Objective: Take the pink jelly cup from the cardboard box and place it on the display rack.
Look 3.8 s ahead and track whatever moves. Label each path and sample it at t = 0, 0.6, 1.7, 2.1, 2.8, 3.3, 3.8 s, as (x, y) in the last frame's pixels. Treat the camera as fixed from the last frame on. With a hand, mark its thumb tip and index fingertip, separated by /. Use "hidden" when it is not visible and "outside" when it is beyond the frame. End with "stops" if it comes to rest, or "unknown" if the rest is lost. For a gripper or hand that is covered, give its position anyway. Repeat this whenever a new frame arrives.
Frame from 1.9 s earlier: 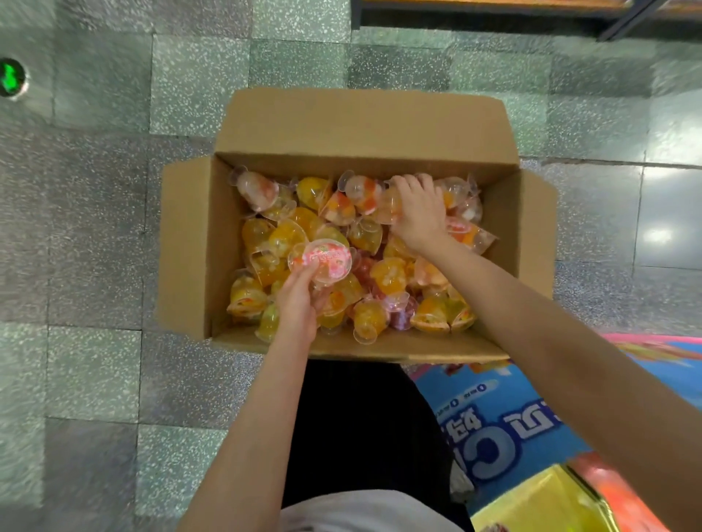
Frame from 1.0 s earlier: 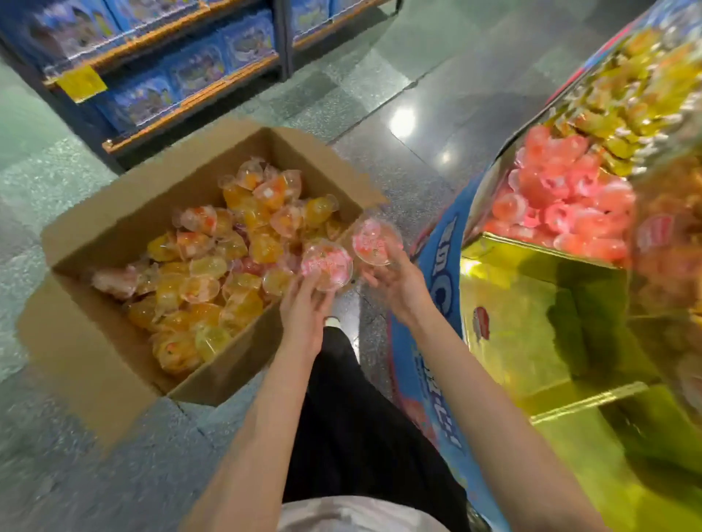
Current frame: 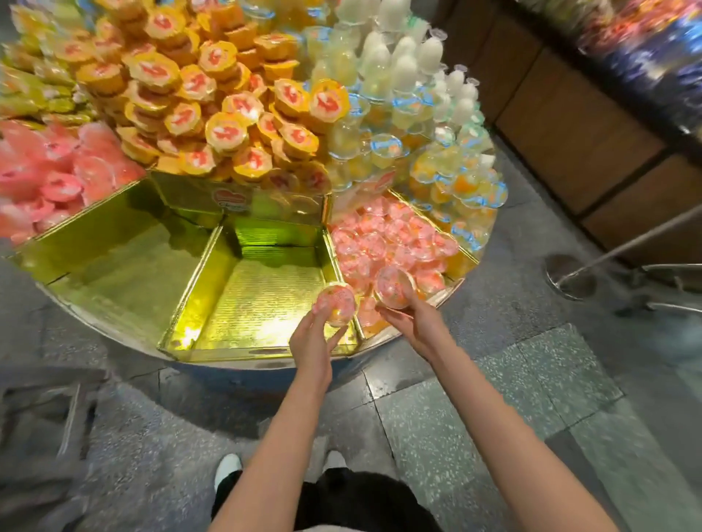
pink jelly cup: (336, 304) (412, 283) (441, 274) (448, 266) (448, 266) hidden hidden
pink jelly cup: (393, 287) (464, 266) (467, 262) (467, 262) (467, 262) hidden hidden
left hand: (333, 309)/(330, 307) (411, 286)/(401, 285) (440, 270)/(418, 277) (445, 270)/(440, 276) (345, 329)/(341, 323) (140, 409)/(138, 396) outside
right hand: (400, 288)/(392, 298) (467, 269)/(467, 269) (469, 265)/(474, 276) (474, 275)/(466, 281) (382, 286)/(373, 286) (175, 349)/(180, 348) outside

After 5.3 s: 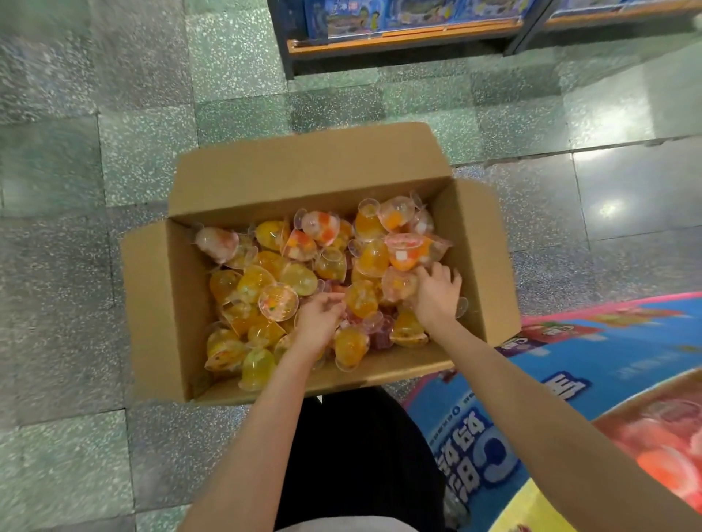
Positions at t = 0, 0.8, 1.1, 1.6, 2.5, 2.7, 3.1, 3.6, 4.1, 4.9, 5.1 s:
pink jelly cup: (406, 250) (382, 258) (347, 307) (319, 315) (376, 385) (414, 466) outside outside outside outside outside
pink jelly cup: (397, 285) (397, 285) (397, 285) (392, 286) (428, 523) outside outside outside outside outside outside
left hand: (342, 305)/(346, 298) (343, 286)/(341, 291) (353, 295)/(351, 294) (322, 303)/(315, 300) (382, 432)/(370, 390) (419, 526)/(411, 491) outside outside outside outside outside
right hand: (410, 298)/(417, 274) (381, 278)/(392, 250) (363, 337)/(366, 270) (399, 295)/(395, 270) (394, 486)/(450, 464) outside outside outside outside outside outside

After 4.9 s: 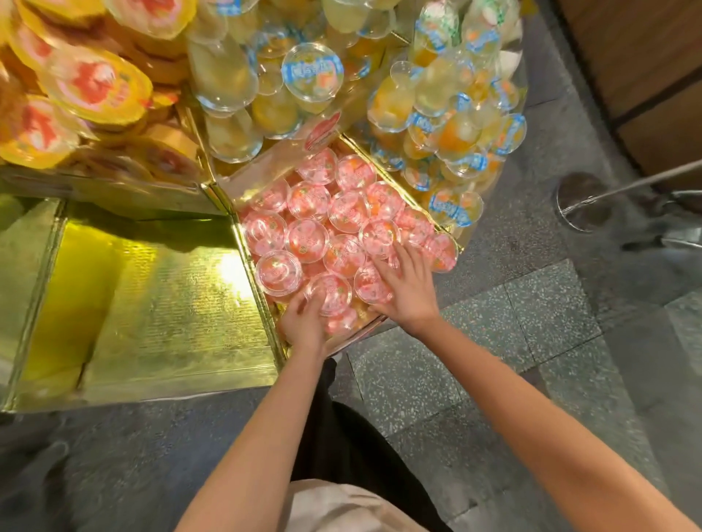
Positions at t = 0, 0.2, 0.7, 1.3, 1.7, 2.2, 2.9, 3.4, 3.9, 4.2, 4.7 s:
pink jelly cup: (328, 294) (319, 287) (310, 286) (316, 289) (316, 290) (317, 292) hidden hidden hidden hidden hidden
left hand: (322, 292)/(309, 289) (311, 285)/(312, 296) (327, 297)/(310, 294) (326, 301)/(306, 294) (328, 289)/(318, 297) (313, 326)/(316, 322) outside outside outside outside outside
right hand: (367, 308)/(377, 254) (366, 302)/(375, 247) (358, 304)/(375, 250) (366, 310)/(384, 266) (367, 312)/(386, 271) (369, 324)/(370, 296) (26, 500)/(29, 478) outside outside outside outside

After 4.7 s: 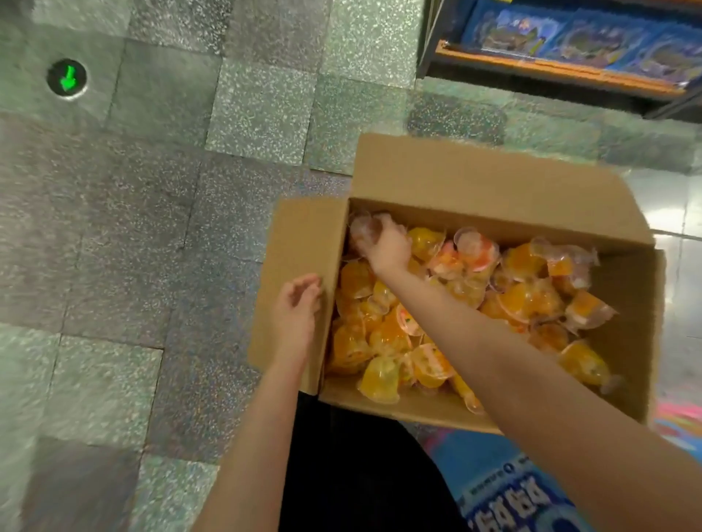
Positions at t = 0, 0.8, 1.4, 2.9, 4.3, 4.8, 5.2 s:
pink jelly cup: (365, 233) (415, 297) (404, 295) outside outside outside outside
pink jelly cup: (476, 249) (476, 249) (471, 247) outside outside outside outside
left hand: (317, 287)/(318, 277) (422, 302)/(408, 282) (405, 297)/(394, 288) outside outside outside outside
right hand: (358, 239)/(374, 220) (453, 275)/(444, 284) (472, 262)/(485, 235) outside outside outside outside

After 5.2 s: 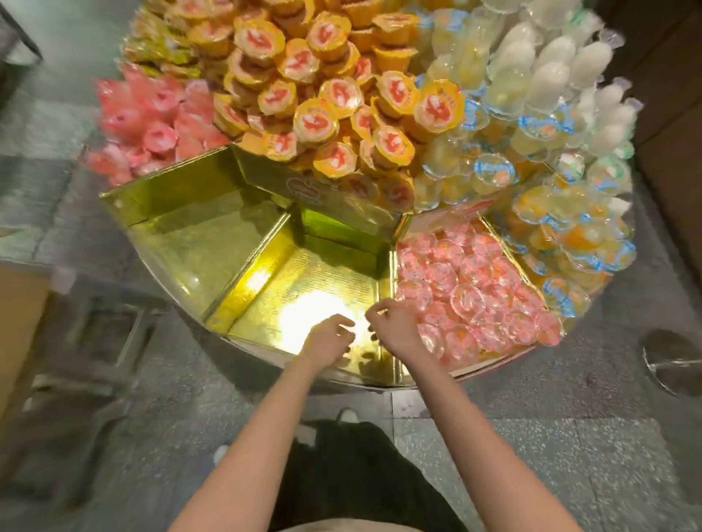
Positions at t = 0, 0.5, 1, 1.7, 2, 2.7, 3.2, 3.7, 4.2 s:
left hand: (348, 336)/(352, 328) (77, 374)/(86, 362) outside outside outside outside outside outside outside
right hand: (367, 314)/(368, 316) (92, 331)/(95, 333) outside outside outside outside outside outside outside

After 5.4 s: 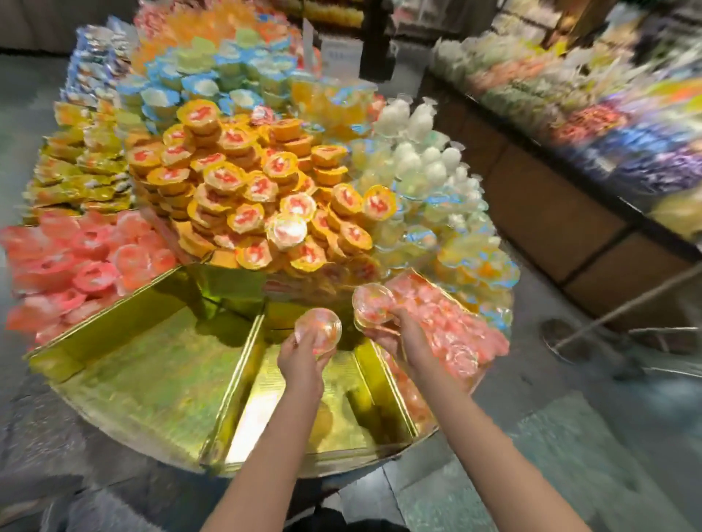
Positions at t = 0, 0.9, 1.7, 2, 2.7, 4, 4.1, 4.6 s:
pink jelly cup: (318, 330) (409, 293) (417, 296) hidden hidden hidden hidden hidden
pink jelly cup: (373, 304) (429, 292) (438, 287) hidden hidden hidden hidden hidden
left hand: (317, 332)/(310, 331) (407, 295)/(400, 298) (408, 307)/(407, 309) (367, 308)/(368, 310) outside unknown
right hand: (387, 311)/(376, 313) (432, 299)/(431, 302) (448, 308)/(441, 313) (402, 297)/(399, 300) outside outside outside outside

